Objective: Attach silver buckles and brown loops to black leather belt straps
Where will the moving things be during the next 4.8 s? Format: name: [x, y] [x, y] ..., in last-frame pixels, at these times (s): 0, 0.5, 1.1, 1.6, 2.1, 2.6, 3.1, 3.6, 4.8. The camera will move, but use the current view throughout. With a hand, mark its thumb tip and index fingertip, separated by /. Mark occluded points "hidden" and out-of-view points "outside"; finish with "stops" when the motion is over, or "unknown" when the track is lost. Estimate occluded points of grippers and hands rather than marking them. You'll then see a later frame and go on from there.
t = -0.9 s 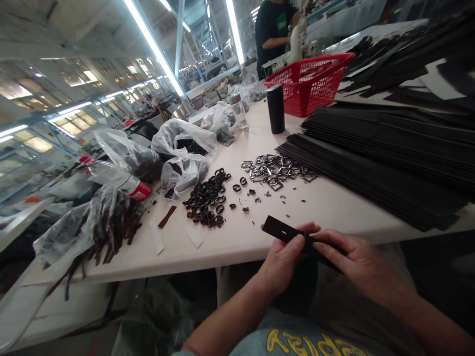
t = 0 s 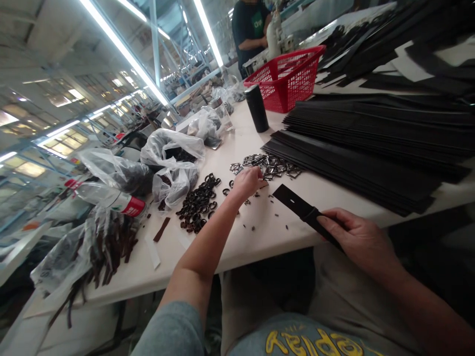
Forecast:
black leather belt strap: [321, 224] [319, 224] [318, 224] [318, 223] [318, 221] [313, 236] [301, 231] [299, 229] [297, 236]
silver buckle: hidden [259, 183] [258, 185] [258, 192] [270, 197] [269, 203] [280, 213] [280, 215] [287, 224]
brown keeper loop: [312, 217] [312, 216] [311, 216] [310, 215] [314, 214] [307, 230] hidden hidden hidden
left hand: [265, 183]/[262, 179] [262, 187]/[261, 185] [259, 191]/[258, 179] [260, 189]/[256, 196] [262, 198]/[272, 192] [260, 200]/[270, 199] [269, 207]/[279, 205] [266, 212]/[269, 199] [288, 240]/[286, 223]
right hand: [319, 217]/[316, 221] [318, 218]/[314, 220] [316, 217]/[314, 221] [316, 217]/[313, 221] [318, 217]/[318, 219] [314, 232]/[314, 232] [295, 236]/[295, 229] [292, 233]/[294, 229] [284, 236]/[293, 244]

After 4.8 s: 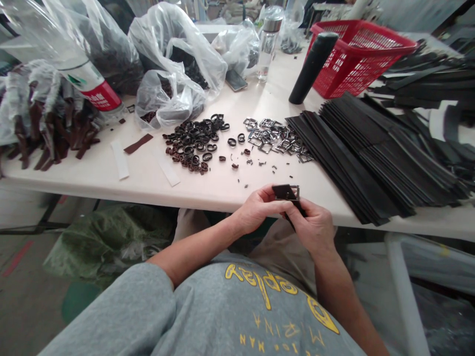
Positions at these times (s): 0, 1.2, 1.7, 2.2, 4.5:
black leather belt strap: [296, 206] [288, 205] [293, 208] [290, 212] [275, 213]
silver buckle: [292, 193] [278, 183] [289, 195] [285, 192] hidden
left hand: [294, 205]/[293, 192] [272, 179]/[277, 178] [289, 196]/[290, 193] [286, 192]/[285, 190] unknown
right hand: [282, 202]/[282, 210] [282, 208]/[281, 217] [284, 207]/[281, 211] [287, 216]/[283, 219] [275, 221]/[270, 223]

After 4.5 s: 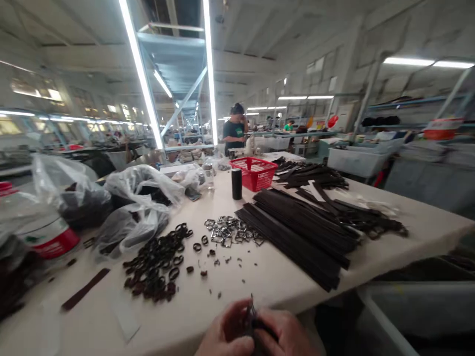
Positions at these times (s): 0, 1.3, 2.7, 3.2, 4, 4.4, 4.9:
black leather belt strap: [252, 321] [241, 266] [246, 250] [245, 251] [238, 260] [237, 261] [234, 259]
brown keeper loop: hidden [241, 282] [248, 258] [247, 259] hidden hidden hidden
brown keeper loop: [197, 247] [197, 247] [197, 247] [204, 241] [241, 274] [242, 278] [243, 281]
right hand: [254, 333]/[252, 340] [251, 323]/[244, 313] [248, 279]/[244, 282] [247, 281]/[241, 287] [240, 293]/[240, 303] stops

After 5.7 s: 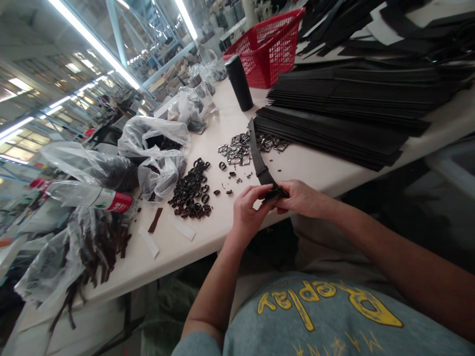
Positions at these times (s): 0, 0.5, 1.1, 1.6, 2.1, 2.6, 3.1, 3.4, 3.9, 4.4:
black leather belt strap: [259, 165] [257, 163] [256, 167] [246, 173] [226, 165] [253, 171] [341, 61] [410, 6] [393, 43] [385, 49]
left hand: [273, 198]/[275, 188] [268, 199]/[276, 194] [256, 181]/[253, 181] [255, 176]/[262, 177] [266, 183]/[271, 180] [274, 188]/[282, 179] [286, 198]/[286, 187] [291, 199]/[292, 192] [292, 200]/[299, 199] [292, 200]/[302, 199]
right hand: [269, 205]/[267, 200] [267, 207]/[269, 203] [270, 193]/[269, 201] [264, 196]/[268, 203] [263, 196]/[271, 203] [269, 198]/[272, 200] [363, 94]/[362, 110] [436, 22]/[442, 31] [413, 54]/[402, 60] [317, 134]/[323, 126]

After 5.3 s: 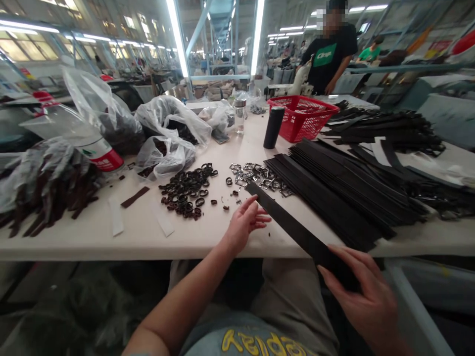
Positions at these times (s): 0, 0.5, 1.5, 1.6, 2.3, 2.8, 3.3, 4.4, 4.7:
black leather belt strap: [301, 234] [277, 250] [256, 262] [258, 263] [283, 235] [281, 235] [285, 255] [279, 274] [276, 269]
brown keeper loop: hidden hidden hidden hidden hidden [201, 199] [254, 223] [271, 239] hidden
left hand: [259, 203]/[258, 197] [244, 228]/[241, 220] [243, 262]/[249, 250] [247, 262]/[253, 259] [222, 226]/[227, 229] [202, 201]/[205, 202] [255, 230]/[250, 228] [268, 242]/[277, 233] [270, 248]/[279, 241]
right hand: [321, 263]/[328, 245] [310, 270]/[309, 247] [251, 261]/[249, 262] [252, 262]/[251, 264] [277, 234]/[280, 235] [275, 235]/[277, 234] [272, 243]/[271, 250] [269, 248]/[266, 253] [266, 248]/[263, 250]

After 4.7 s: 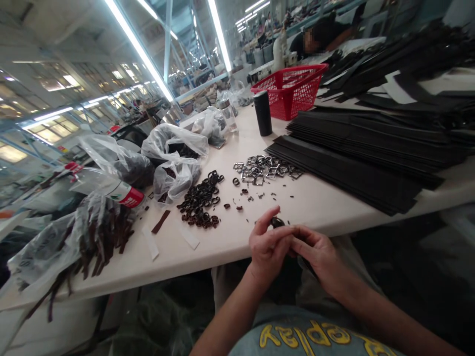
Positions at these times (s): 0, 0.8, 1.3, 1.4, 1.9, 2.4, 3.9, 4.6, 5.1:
black leather belt strap: [300, 256] [298, 245] [319, 229] [322, 230] [318, 237] [314, 247] [296, 221] [295, 225] [295, 229]
silver buckle: hidden hidden hidden hidden hidden [273, 178] hidden hidden [284, 215]
left hand: [288, 236]/[294, 227] [283, 236]/[277, 230] [265, 192]/[269, 189] [263, 186]/[266, 184] [263, 184]/[266, 182] [267, 182]/[271, 183] unknown
right hand: [283, 238]/[283, 240] [286, 246]/[284, 231] [308, 230]/[307, 220] [311, 231]/[309, 220] [309, 236]/[310, 234] [307, 241]/[304, 242] [297, 218]/[303, 224] unknown

